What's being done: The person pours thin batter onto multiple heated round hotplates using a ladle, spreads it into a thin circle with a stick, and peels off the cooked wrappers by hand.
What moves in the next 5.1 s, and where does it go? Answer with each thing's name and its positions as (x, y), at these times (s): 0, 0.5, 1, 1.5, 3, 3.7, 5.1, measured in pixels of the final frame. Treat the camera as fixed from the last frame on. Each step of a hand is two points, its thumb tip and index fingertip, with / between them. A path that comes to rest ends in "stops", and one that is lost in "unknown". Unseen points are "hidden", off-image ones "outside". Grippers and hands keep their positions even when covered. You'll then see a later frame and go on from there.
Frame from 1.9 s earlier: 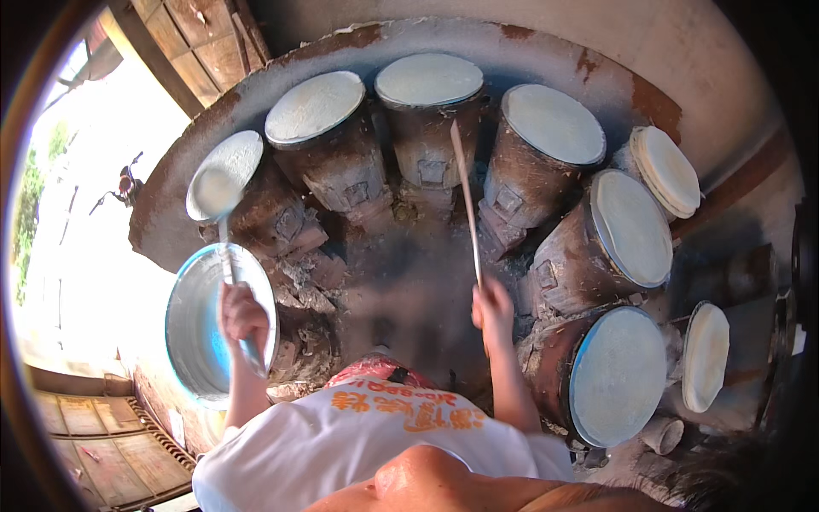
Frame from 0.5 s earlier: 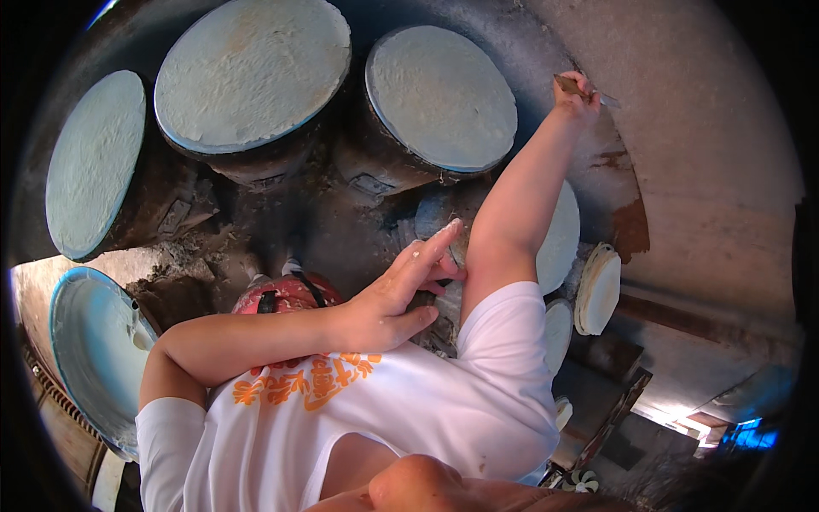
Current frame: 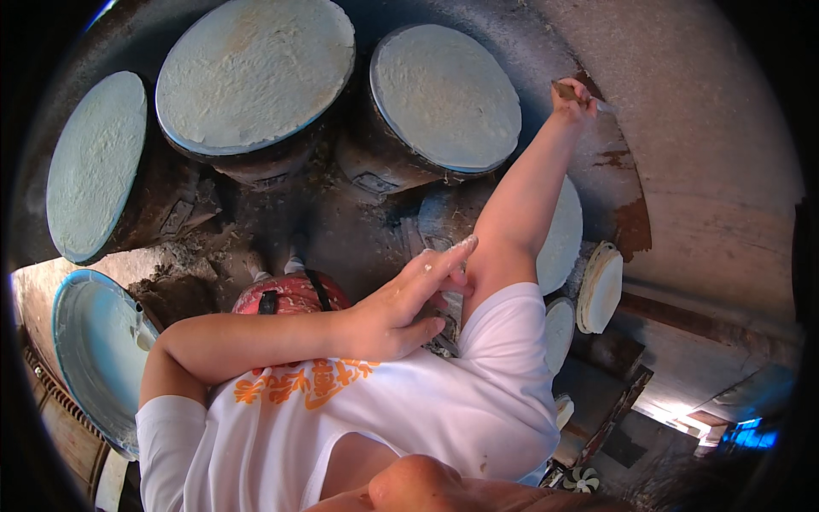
long flat spreading stick with wooden handle: (580, 97) (575, 101) (570, 109) (561, 102) outside hidden (608, 336)
thin round cooked wrapper: (255, 72) (255, 72) (255, 72) (255, 72) (257, 40) (246, 4) (615, 307)
left hand: (434, 325)/(466, 240) (430, 317)/(471, 239) (426, 320)/(450, 228) (421, 318)/(446, 223) (166, 62)/(165, 53) (144, 17)/(141, 19) (599, 274)/(602, 276)
right hand: (597, 102)/(590, 100) (591, 107)/(585, 105) (589, 116)/(584, 114) (580, 106)/(574, 105) outside outside (593, 327)/(591, 327)

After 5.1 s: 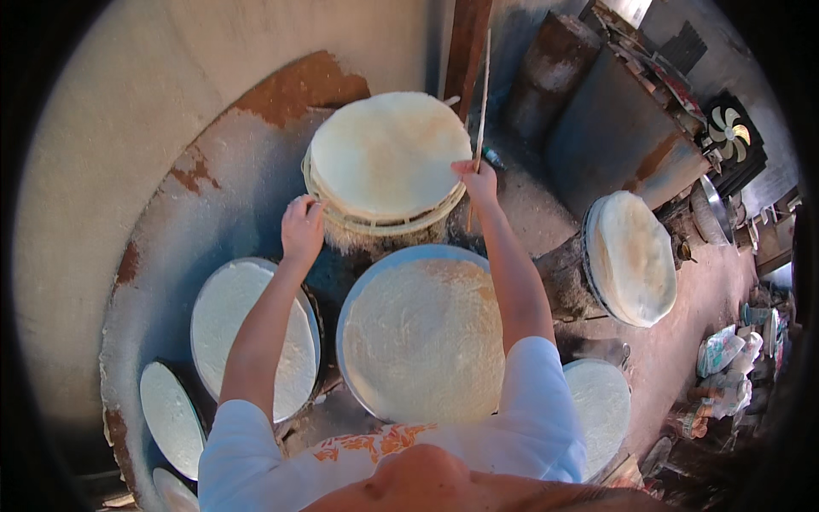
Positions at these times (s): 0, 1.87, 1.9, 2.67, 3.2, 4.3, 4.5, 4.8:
long flat spreading stick with wooden handle: (481, 128) (567, 334) (567, 333) (523, 309) (282, 505) outside outside outside
thin round cooked wrapper: (424, 342) (374, 125) (382, 140) (390, 152) stops
left hand: (318, 212)/(323, 204) (317, 127)/(314, 128) (314, 135)/(311, 136) (333, 278)/(335, 278) outside outside outside outside
right hand: (456, 165)/(459, 167) (529, 397)/(526, 385) (527, 395)/(524, 382) (529, 387)/(538, 371) outside/(333, 503) outside outside outside

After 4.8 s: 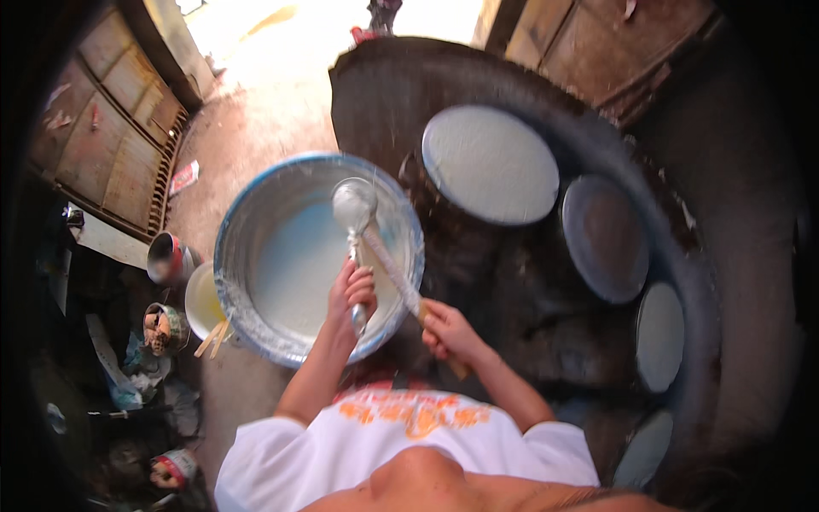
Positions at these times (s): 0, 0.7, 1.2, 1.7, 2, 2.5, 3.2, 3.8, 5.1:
metal ladle: (354, 243) (294, 201) (675, 287) (661, 289) (656, 259) (641, 235) (635, 215) (634, 209) (622, 220)
long flat spreading stick with wooden handle: (403, 284) (400, 245) (637, 263) (610, 315) (625, 307) (621, 282) (635, 263) (629, 249) (631, 264)
left hand: (352, 255)/(349, 274) (272, 231)/(274, 230) (639, 252)/(627, 263) (631, 272)/(638, 276) (633, 249)/(637, 246) (612, 239)/(617, 228) (597, 220)/(610, 208) (605, 204)/(600, 212) (607, 250)/(600, 227)
right hand: (426, 320)/(414, 307) (433, 316)/(415, 299) (604, 315)/(622, 303) (582, 335)/(593, 329) (592, 338)/(608, 331) (595, 307)/(607, 298) (622, 290)/(628, 284) (616, 277)/(619, 270) (630, 302)/(633, 290)

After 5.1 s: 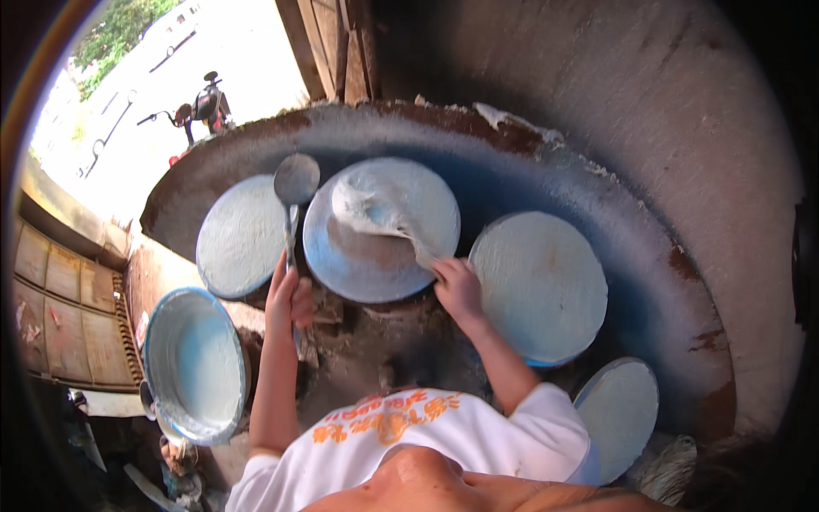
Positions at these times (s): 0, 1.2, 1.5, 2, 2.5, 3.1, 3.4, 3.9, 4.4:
metal ladle: (293, 230) (279, 225) (282, 234) (294, 265) (213, 270) (202, 277) (255, 266) (341, 252) (348, 258)
long flat spreading stick with wooden handle: (412, 237) (384, 191) (398, 230) (392, 274) (323, 281) (362, 326) (409, 297) (450, 312) (411, 307)
left hand: (290, 274)/(287, 251) (300, 277)/(280, 255) (302, 294)/(282, 268) (292, 305)/(292, 279) (212, 309)/(219, 278) (212, 334)/(208, 294) (260, 326)/(256, 284) (315, 276)/(334, 261) (345, 259)/(330, 270)
right hand: (443, 279)/(434, 264) (420, 224)/(409, 215) (460, 253)/(447, 245) (449, 307)/(438, 298) (317, 298)/(321, 297) (357, 350)/(362, 340) (403, 317)/(409, 306) (444, 351)/(452, 336) (422, 351)/(426, 337)

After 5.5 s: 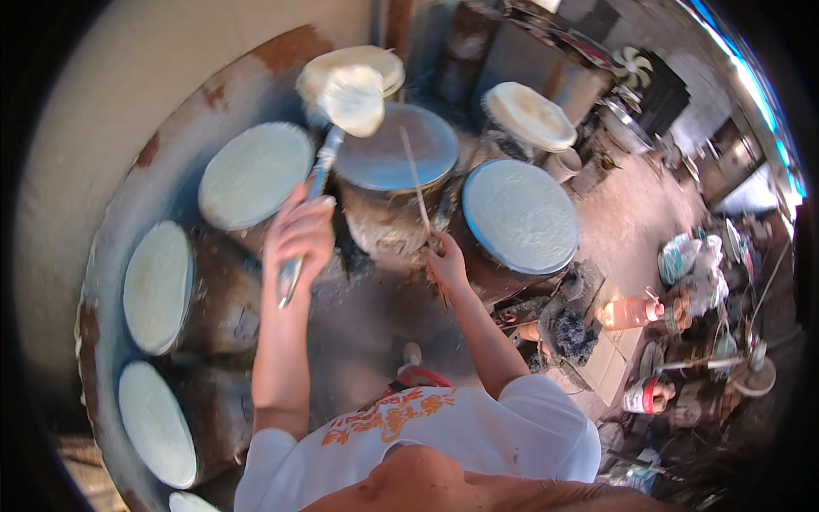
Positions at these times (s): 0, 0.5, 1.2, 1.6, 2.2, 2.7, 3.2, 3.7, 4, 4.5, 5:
metal ladle: (326, 156) (429, 139) (393, 117) (364, 114) (342, 104) (330, 132) (347, 160) (377, 184) (381, 201) (315, 148) (348, 91)
long flat spreading stick with wooden handle: (422, 211) (442, 177) (423, 145) (419, 139) (416, 132) (419, 120) (402, 128) (375, 141) (383, 142) (424, 158) (408, 171)
left hand: (298, 186)/(292, 207) (429, 139)/(433, 136) (385, 137)/(391, 123) (359, 135)/(361, 122) (345, 137)/(338, 123) (347, 164)/(328, 151) (355, 194)/(343, 172) (372, 226)/(366, 206) (372, 243)/(368, 221) (319, 179)/(323, 192) (339, 125)/(340, 143)
right hand: (423, 252)/(430, 236) (433, 201)/(441, 187) (422, 180)/(424, 166) (423, 175)/(422, 165) (434, 171)/(427, 160) (447, 149)/(438, 140) (436, 145)/(425, 139) (418, 150)/(405, 145) (425, 150)/(413, 145) (455, 170)/(443, 164) (449, 186)/(437, 180)

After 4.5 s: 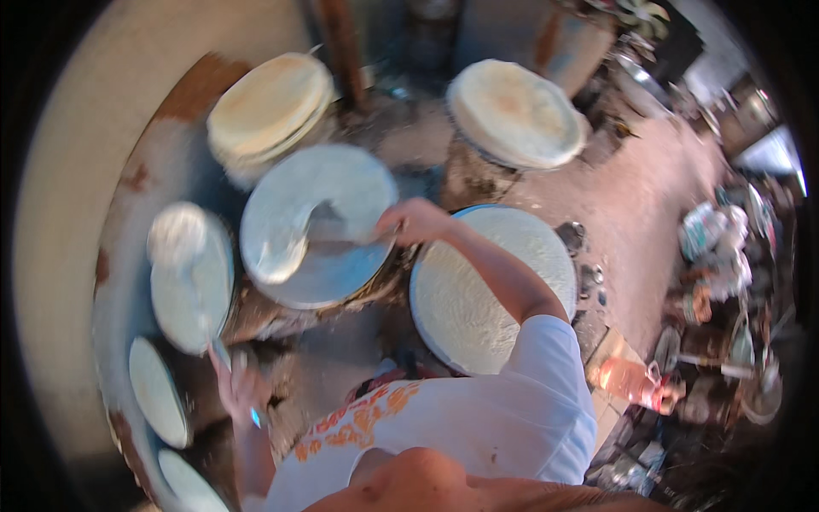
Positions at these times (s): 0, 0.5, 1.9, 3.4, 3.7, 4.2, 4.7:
metal ladle: (205, 314) (185, 271) (144, 317) (239, 262) (251, 274) (299, 295) (238, 473)
long flat spreading stick with wooden handle: (352, 238) (331, 269) (379, 274) (376, 214) (370, 232) (342, 291) (346, 287)
left hand: (221, 357)/(231, 369) (198, 328)/(209, 352) (198, 385)/(166, 344) (243, 292)/(244, 260) (253, 289)/(253, 271) (306, 300)/(304, 314) (283, 503)/(302, 511)
right hand: (397, 245)/(380, 239) (389, 275)/(371, 272) (388, 304)/(388, 288) (404, 263)/(400, 247) (404, 271)/(398, 258) (368, 320)/(363, 307) (389, 313)/(380, 299)

